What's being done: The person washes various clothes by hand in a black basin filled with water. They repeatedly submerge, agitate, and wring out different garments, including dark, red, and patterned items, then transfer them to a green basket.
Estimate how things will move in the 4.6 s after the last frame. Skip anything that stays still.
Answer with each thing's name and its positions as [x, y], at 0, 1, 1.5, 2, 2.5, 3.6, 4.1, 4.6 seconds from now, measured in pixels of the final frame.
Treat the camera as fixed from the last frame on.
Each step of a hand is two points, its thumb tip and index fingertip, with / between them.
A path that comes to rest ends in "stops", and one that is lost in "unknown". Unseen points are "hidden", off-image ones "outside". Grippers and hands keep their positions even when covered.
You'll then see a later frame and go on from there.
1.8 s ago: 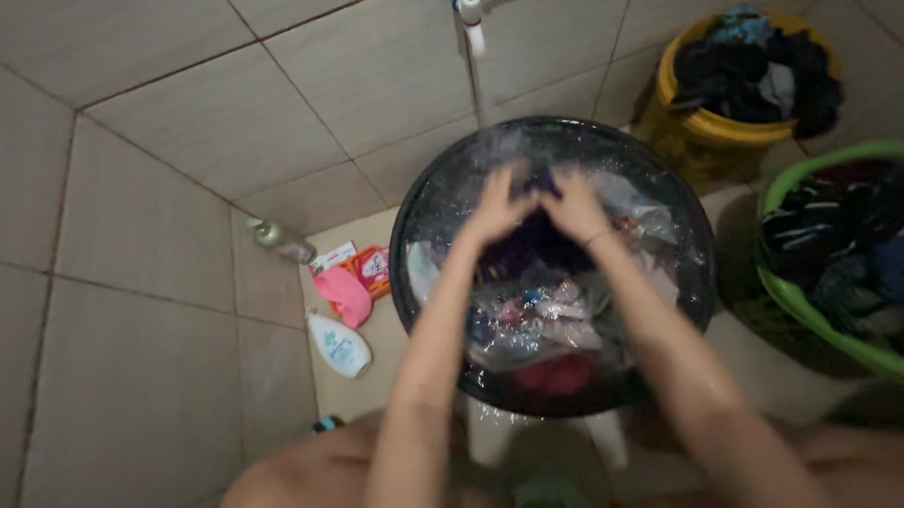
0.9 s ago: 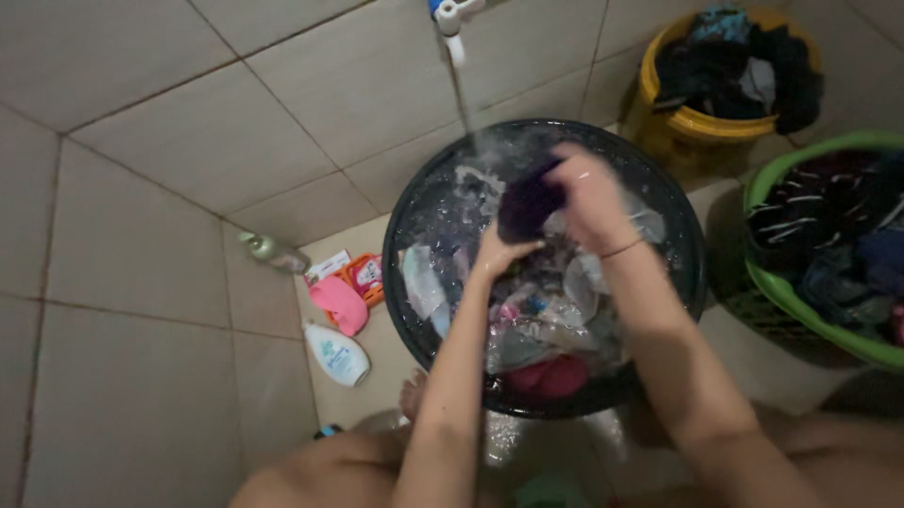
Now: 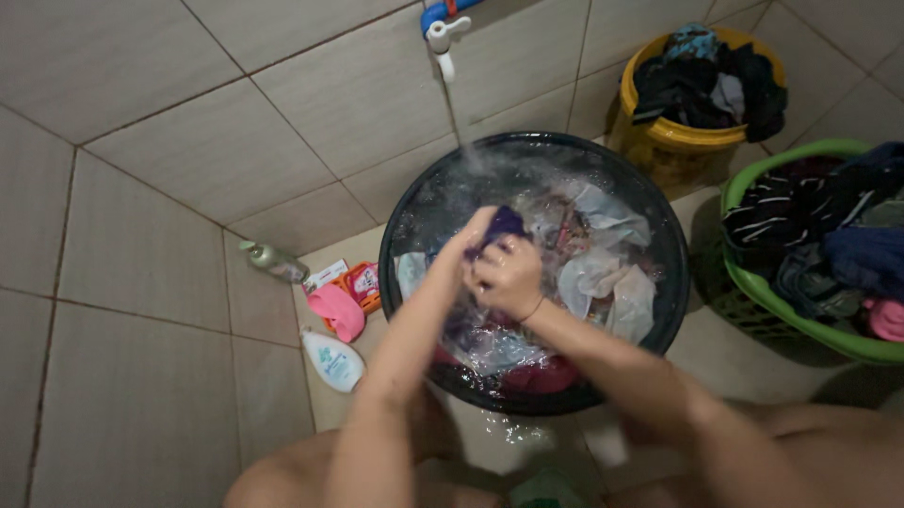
dark purple garment with yellow print: [501, 230] [711, 40] [714, 72] stops
dark red garment: hidden hidden hidden hidden hidden hidden [527, 185] [521, 211]
left hand: [498, 208]/[514, 215] [588, 164]/[573, 140] [491, 290]/[479, 266] [487, 307]/[480, 293] [482, 301]/[480, 296] [534, 297]/[530, 281] [503, 234]/[488, 203] [464, 214]/[455, 204]
right hand: [470, 267]/[480, 270] [738, 61]/[724, 69] [525, 280]/[532, 263] [475, 195]/[473, 186] [500, 288]/[499, 262] [541, 246]/[553, 224] [545, 140]/[554, 131] [585, 161]/[600, 142]

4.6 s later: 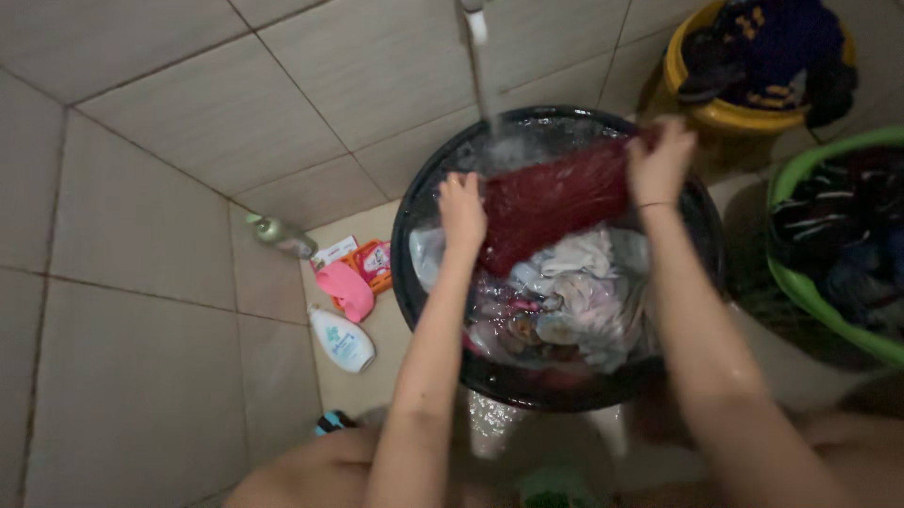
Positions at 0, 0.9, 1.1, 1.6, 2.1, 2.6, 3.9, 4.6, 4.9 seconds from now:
dark red garment: [554, 202] [552, 180] [531, 158] [531, 236] [547, 222] [537, 212] [520, 248] [553, 167] [551, 211]
left hand: [492, 201]/[483, 190] [466, 139]/[472, 119] [414, 102]/[412, 71] [527, 280]/[509, 247] [513, 216]/[527, 223] [470, 142]/[501, 137] [500, 254]/[490, 235] [479, 130]/[481, 109] [561, 157]/[547, 104]
right hand: [628, 151]/[648, 133] [630, 133]/[637, 112] [657, 130]/[652, 110] [550, 272]/[555, 270] [569, 182]/[565, 168] [586, 199]/[550, 199] [563, 294]/[563, 284] [607, 133]/[620, 111] [553, 153]/[559, 120]

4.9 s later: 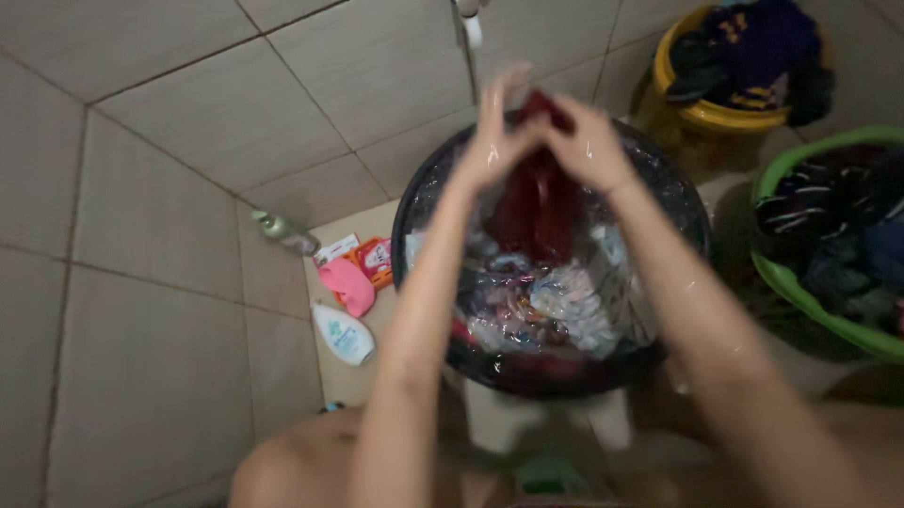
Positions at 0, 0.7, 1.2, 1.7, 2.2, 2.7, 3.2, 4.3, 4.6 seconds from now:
dark red garment: [537, 190] [523, 258] [563, 135] [529, 200] [518, 211] [529, 224] outside [694, 24] [694, 24]
small dark maroon garment: [606, 202] [606, 202] [606, 202] [606, 202] [606, 202] [606, 202] hidden [545, 181] [540, 188]
left hand: [544, 137]/[529, 86] [528, 265]/[517, 237] [521, 180]/[512, 157] [478, 185]/[502, 172] [540, 178]/[541, 192] [519, 197]/[530, 216] [601, 106]/[596, 92] [529, 227]/[522, 205] [488, 187]/[484, 183]
right hand: [536, 133]/[541, 102] [529, 252]/[537, 247] [616, 67]/[600, 83] [576, 161]/[541, 167] [488, 261]/[488, 247] [546, 194]/[537, 202] outside [549, 149]/[547, 143] [614, 114]/[619, 107]

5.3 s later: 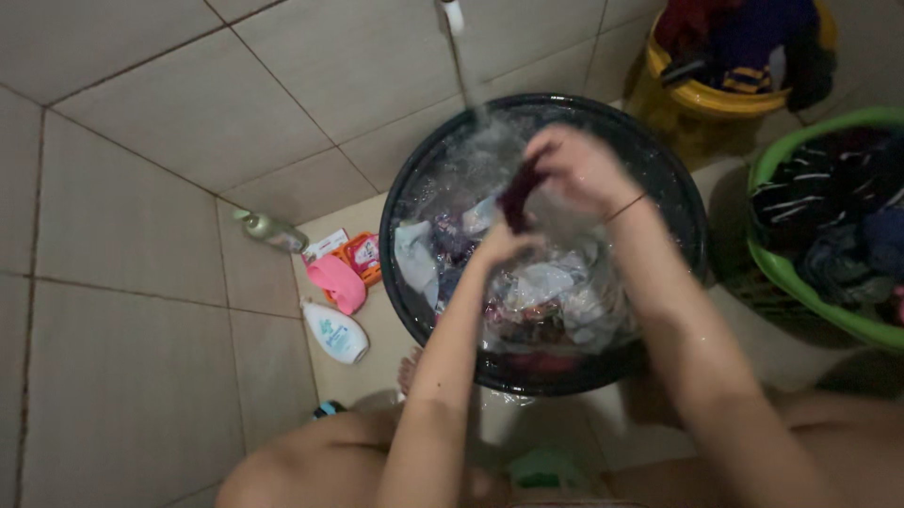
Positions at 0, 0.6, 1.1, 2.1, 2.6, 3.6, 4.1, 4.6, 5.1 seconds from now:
small dark maroon garment: [520, 193] [530, 201] [557, 223] [727, 24] stops
cream garment with pink and orange pattern: hidden hidden hidden [530, 236] [526, 235] [521, 222] [583, 192] [526, 218] [540, 235]
left hand: [534, 234]/[522, 209] [535, 180]/[555, 179] [556, 205]/[558, 196] [500, 282]/[494, 281] [507, 267]/[503, 237] [539, 261]/[521, 232] [466, 224]/[467, 218] [475, 228]/[470, 215] [481, 246]/[465, 242]
right hand: [548, 168]/[540, 162] [513, 210]/[509, 210] [538, 234]/[548, 217] [531, 262]/[535, 259] [531, 241]/[534, 238] [553, 234]/[554, 218] [666, 124]/[668, 122] [540, 231]/[551, 211] [594, 165]/[603, 155]

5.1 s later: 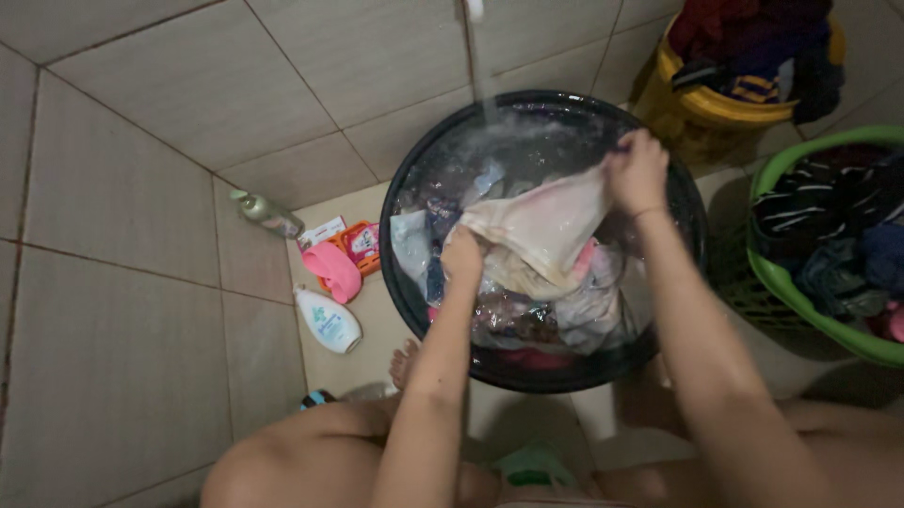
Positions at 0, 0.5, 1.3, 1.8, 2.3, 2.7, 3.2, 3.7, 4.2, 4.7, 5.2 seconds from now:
cream garment with pink and orange pattern: [544, 230] [534, 232] [556, 228] [517, 238] [544, 208] [548, 221] [544, 206] [534, 238] [518, 241] [565, 189] [505, 205]
left hand: [482, 238]/[466, 234] [500, 239]/[496, 218] [507, 250]/[503, 235] [484, 155]/[502, 148] [438, 247]/[427, 232] [464, 214]/[464, 204] [461, 190]/[443, 170] [530, 273]/[512, 232] [514, 246]/[493, 206] [519, 202]/[513, 152] [459, 167]/[503, 172]
right hand: [605, 162]/[616, 151] [540, 260]/[549, 250] [634, 170]/[619, 171] [562, 309]/[563, 314] [652, 207]/[658, 193] [604, 237]/[616, 210] [638, 194]/[650, 192] [534, 251]/[549, 223] [533, 232]/[529, 225] [657, 144]/[646, 142] [530, 189]/[524, 183]

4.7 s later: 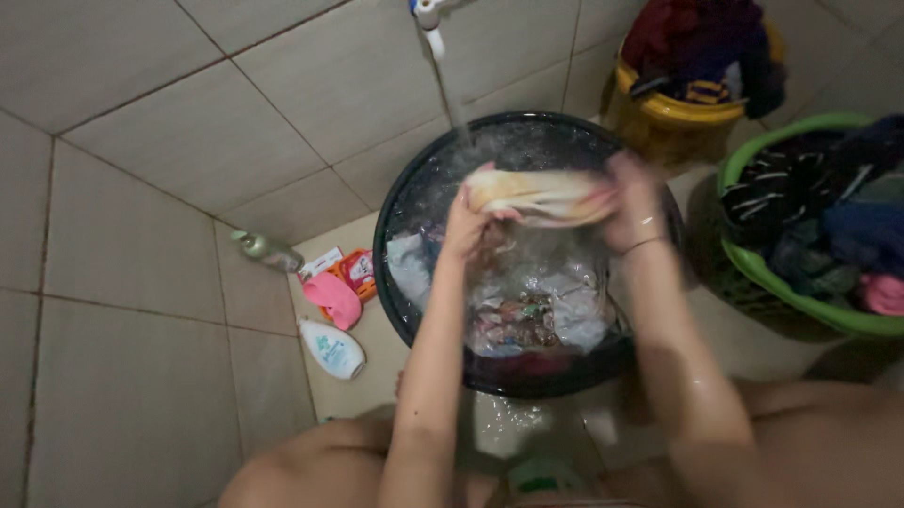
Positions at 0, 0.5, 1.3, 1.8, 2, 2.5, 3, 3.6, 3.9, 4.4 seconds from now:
cream garment with pink and orange pattern: [540, 198] [486, 218] [535, 221] outside [729, 40] stops
small white tank top: hidden hidden hidden hidden hidden [518, 235] [545, 186] [523, 240] stops
left hand: [499, 214]/[489, 169] [441, 187]/[483, 188] [517, 187]/[531, 208] [643, 63]/[633, 50] [595, 166]/[596, 146] [495, 277]/[493, 266] [483, 182]/[490, 172] [467, 216]/[450, 203] [536, 274]/[524, 264] [471, 221]/[466, 210]
right hand: [614, 149]/[606, 148] [504, 201]/[499, 196] [542, 216]/[543, 200] [834, 3]/[783, 9] [695, 96]/[686, 100] [532, 248]/[538, 238] [599, 109]/[618, 94] [598, 185]/[606, 174] [555, 260]/[562, 219] [574, 198]/[578, 205]

